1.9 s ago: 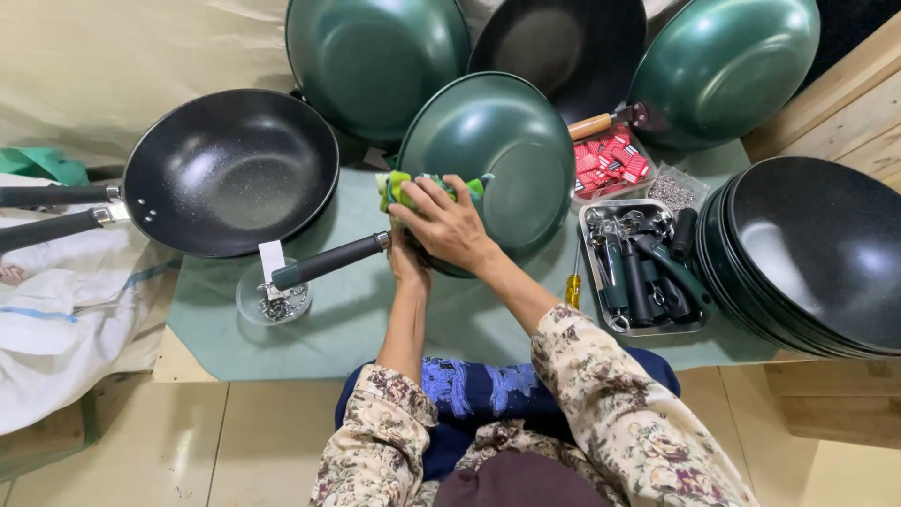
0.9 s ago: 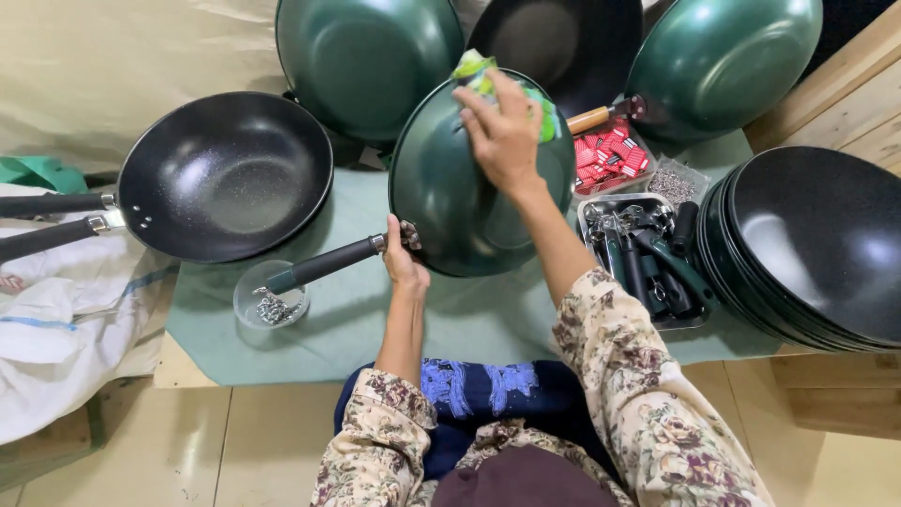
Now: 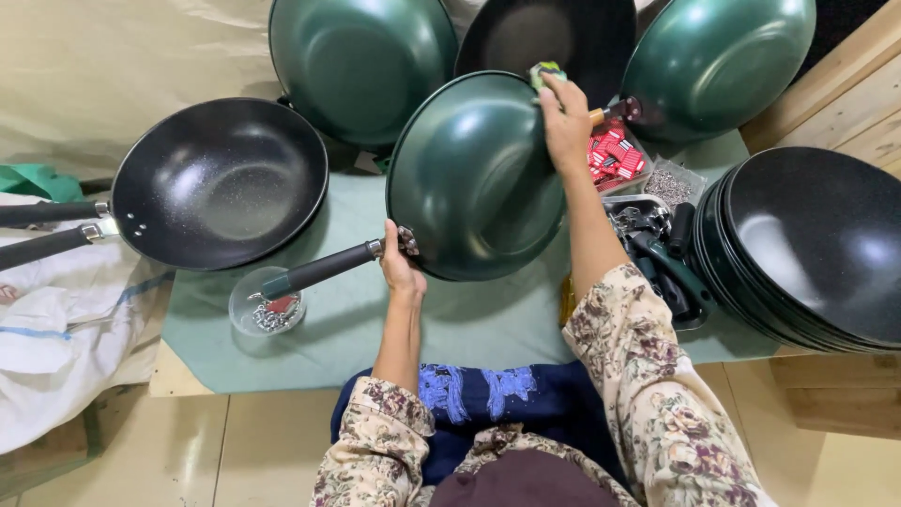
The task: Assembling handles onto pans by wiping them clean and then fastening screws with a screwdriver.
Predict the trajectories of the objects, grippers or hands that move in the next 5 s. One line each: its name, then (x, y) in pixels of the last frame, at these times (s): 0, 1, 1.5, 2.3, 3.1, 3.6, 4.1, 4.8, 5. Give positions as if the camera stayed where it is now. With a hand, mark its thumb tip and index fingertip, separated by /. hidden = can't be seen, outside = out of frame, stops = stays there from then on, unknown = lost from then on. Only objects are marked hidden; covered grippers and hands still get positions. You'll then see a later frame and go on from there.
green patterned cloth: (548, 79) (503, 206) (503, 111) (445, 213) (476, 246) (551, 186) (564, 203) (565, 173) (537, 103)
right hand: (543, 88)/(543, 71) (468, 242)/(469, 222) (473, 143)/(470, 120) (423, 246)/(405, 244) (446, 282)/(435, 266) (523, 209)/(533, 185) (539, 228)/(554, 206) (536, 201)/(545, 179) (504, 147)/(510, 122)

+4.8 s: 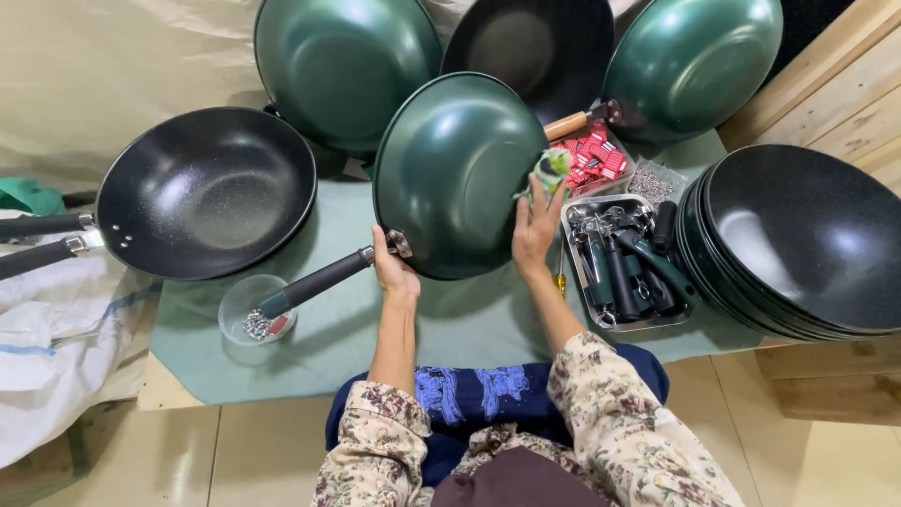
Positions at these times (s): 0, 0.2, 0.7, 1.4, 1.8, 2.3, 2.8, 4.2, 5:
green wok with black handle: (460, 176) (460, 174) (460, 173) (479, 173) (480, 175) (492, 187) (476, 177) (472, 175) (467, 171)
green patterned cloth: (550, 172) (521, 105) (540, 171) (576, 142) (438, 171) (530, 80) (512, 128) (525, 213) (531, 155)
left hand: (375, 225)/(393, 235) (373, 224)/(392, 236) (369, 222)/(390, 236) (379, 206)/(396, 229) (375, 194)/(399, 199) (390, 212)/(405, 208) (379, 209)/(393, 219) (381, 218)/(394, 230) (381, 222)/(394, 237)
right hand: (523, 200)/(531, 178) (490, 148)/(495, 124) (513, 202)/(518, 181) (541, 177)/(546, 153) (409, 219)/(402, 212) (502, 119)/(498, 105) (482, 169)/(473, 159) (490, 246)/(495, 226) (492, 193)/(493, 170)

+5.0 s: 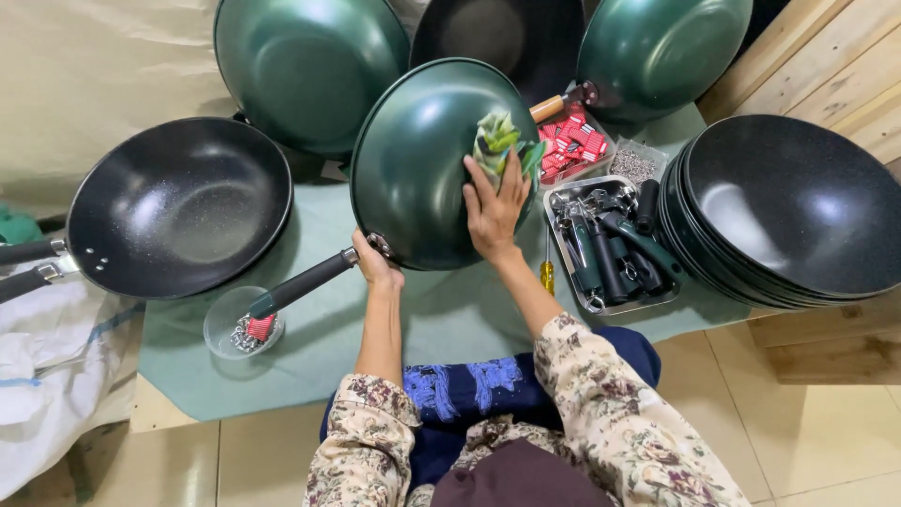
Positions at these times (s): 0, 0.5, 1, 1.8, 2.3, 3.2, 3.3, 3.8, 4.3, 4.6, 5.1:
green wok with black handle: (443, 163) (436, 163) (439, 166) (449, 163) (451, 166) (477, 176) (482, 178) (475, 186) (479, 207) (488, 235) (501, 265)
green patterned cloth: (503, 144) (434, 236) (487, 183) (536, 98) (390, 208) (396, 128) (416, 108) (540, 77) (568, 128) (581, 154) (590, 189)
left hand: (361, 221)/(375, 236) (356, 212)/(370, 227) (356, 223)/(372, 241) (363, 225)/(378, 237) (359, 222)/(377, 240) (376, 215)/(392, 226) (377, 227)/(388, 222) (369, 229)/(379, 227) (369, 224)/(380, 235) (375, 255)/(390, 260) (416, 286)/(429, 291)
right hand: (468, 185)/(466, 161) (415, 268)/(398, 264) (445, 221)/(450, 195) (499, 124)/(507, 99) (384, 246)/(365, 246) (377, 195)/(373, 173) (384, 159)/(390, 145) (549, 82)/(535, 85) (595, 150)/(581, 145) (609, 167)/(592, 160) (599, 186)/(585, 176)

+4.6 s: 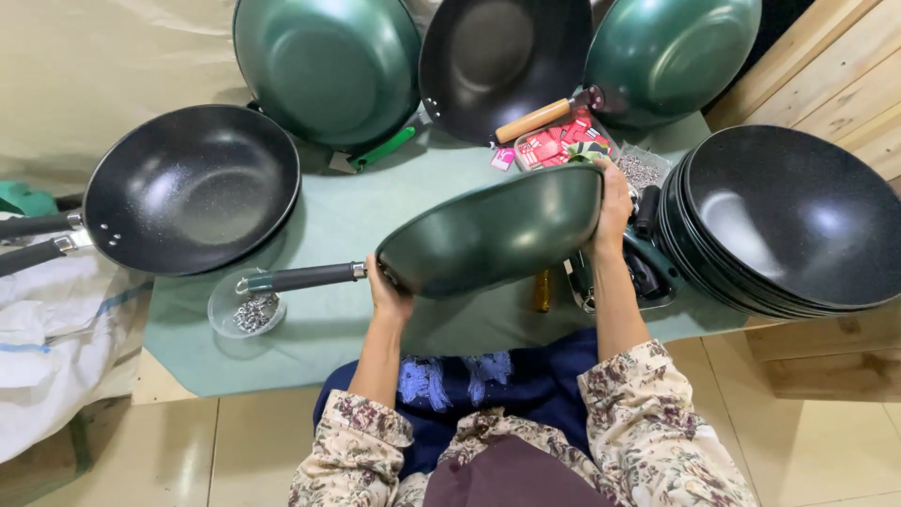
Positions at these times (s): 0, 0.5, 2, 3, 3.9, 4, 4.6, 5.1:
green wok with black handle: (490, 230) (502, 259) (452, 193) (455, 170) (462, 165) (466, 164) (479, 172) (471, 171)
green patterned cloth: (586, 154) (592, 188) (484, 263) (486, 244) (484, 241) (485, 242) (482, 248) (422, 225)
left hand: (379, 244)/(393, 250) (417, 277)/(430, 283) (396, 234)/(390, 225) (438, 257)/(430, 264) (441, 252)/(432, 252) (443, 252)/(436, 255) (452, 258)/(445, 256) (446, 257)/(445, 262)
right hand: (612, 168)/(596, 160) (601, 186)/(588, 176) (477, 290)/(475, 282) (468, 270)/(470, 259) (465, 268)/(468, 258) (465, 268)/(468, 258) (481, 270)/(467, 259) (423, 249)/(415, 225)

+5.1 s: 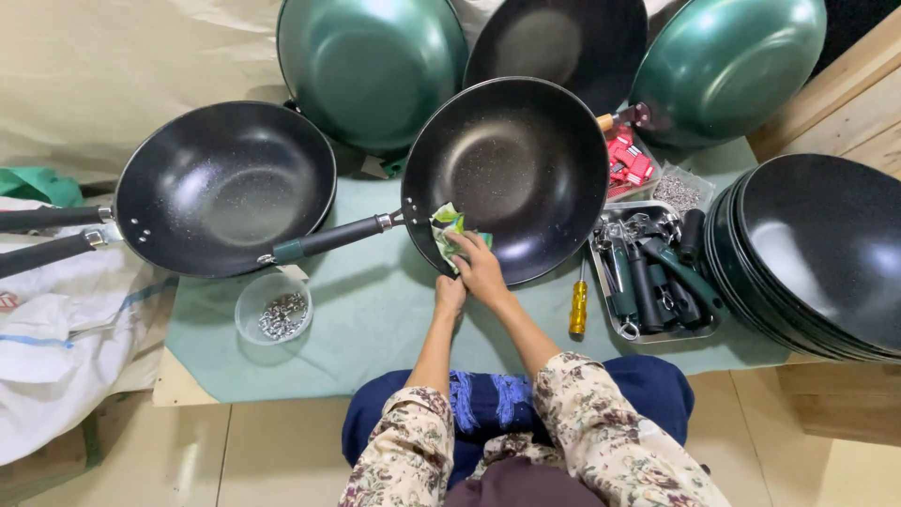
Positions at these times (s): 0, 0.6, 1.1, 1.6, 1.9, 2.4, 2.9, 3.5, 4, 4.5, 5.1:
green patterned cloth: (453, 232) (508, 212) (553, 124) (536, 104) (416, 150) (511, 116) (496, 189) (484, 208) (444, 174) (515, 167) (534, 193)
left hand: (473, 265)/(471, 270) (470, 265)/(466, 267) (468, 267)/(465, 268) (466, 266)/(463, 271) (464, 263)/(459, 262) (465, 260)/(460, 260) (466, 258)/(463, 258) (467, 256)/(462, 257) (468, 261)/(463, 262) (466, 264)/(463, 268) (458, 261)/(450, 268)
right hand: (452, 257)/(447, 232) (504, 234)/(497, 222) (552, 144)/(552, 149) (520, 125)/(522, 105) (407, 184)/(416, 179) (501, 162)/(503, 139) (501, 217)/(497, 214) (479, 233)/(486, 231) (434, 209)/(431, 177) (501, 192)/(501, 170) (524, 220)/(519, 198)

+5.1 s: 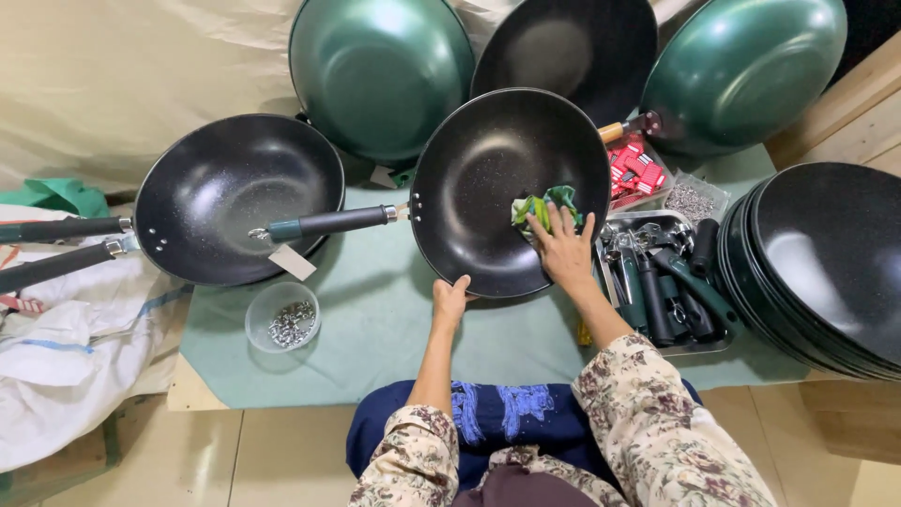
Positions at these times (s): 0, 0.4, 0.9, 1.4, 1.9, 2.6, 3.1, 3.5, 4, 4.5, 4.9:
green patterned cloth: (543, 210) (497, 255) (491, 251) (562, 166) (519, 201) (441, 206) (488, 177) (523, 208) (436, 207) (469, 255) (529, 176)
right hand: (533, 237)/(528, 214) (494, 281)/(485, 260) (488, 276)/(476, 257) (565, 194)/(548, 182) (511, 226)/(506, 201) (438, 231)/(428, 210) (479, 206)/(475, 175) (509, 234)/(509, 206) (431, 211)/(443, 191) (473, 261)/(462, 244) (532, 181)/(542, 152)

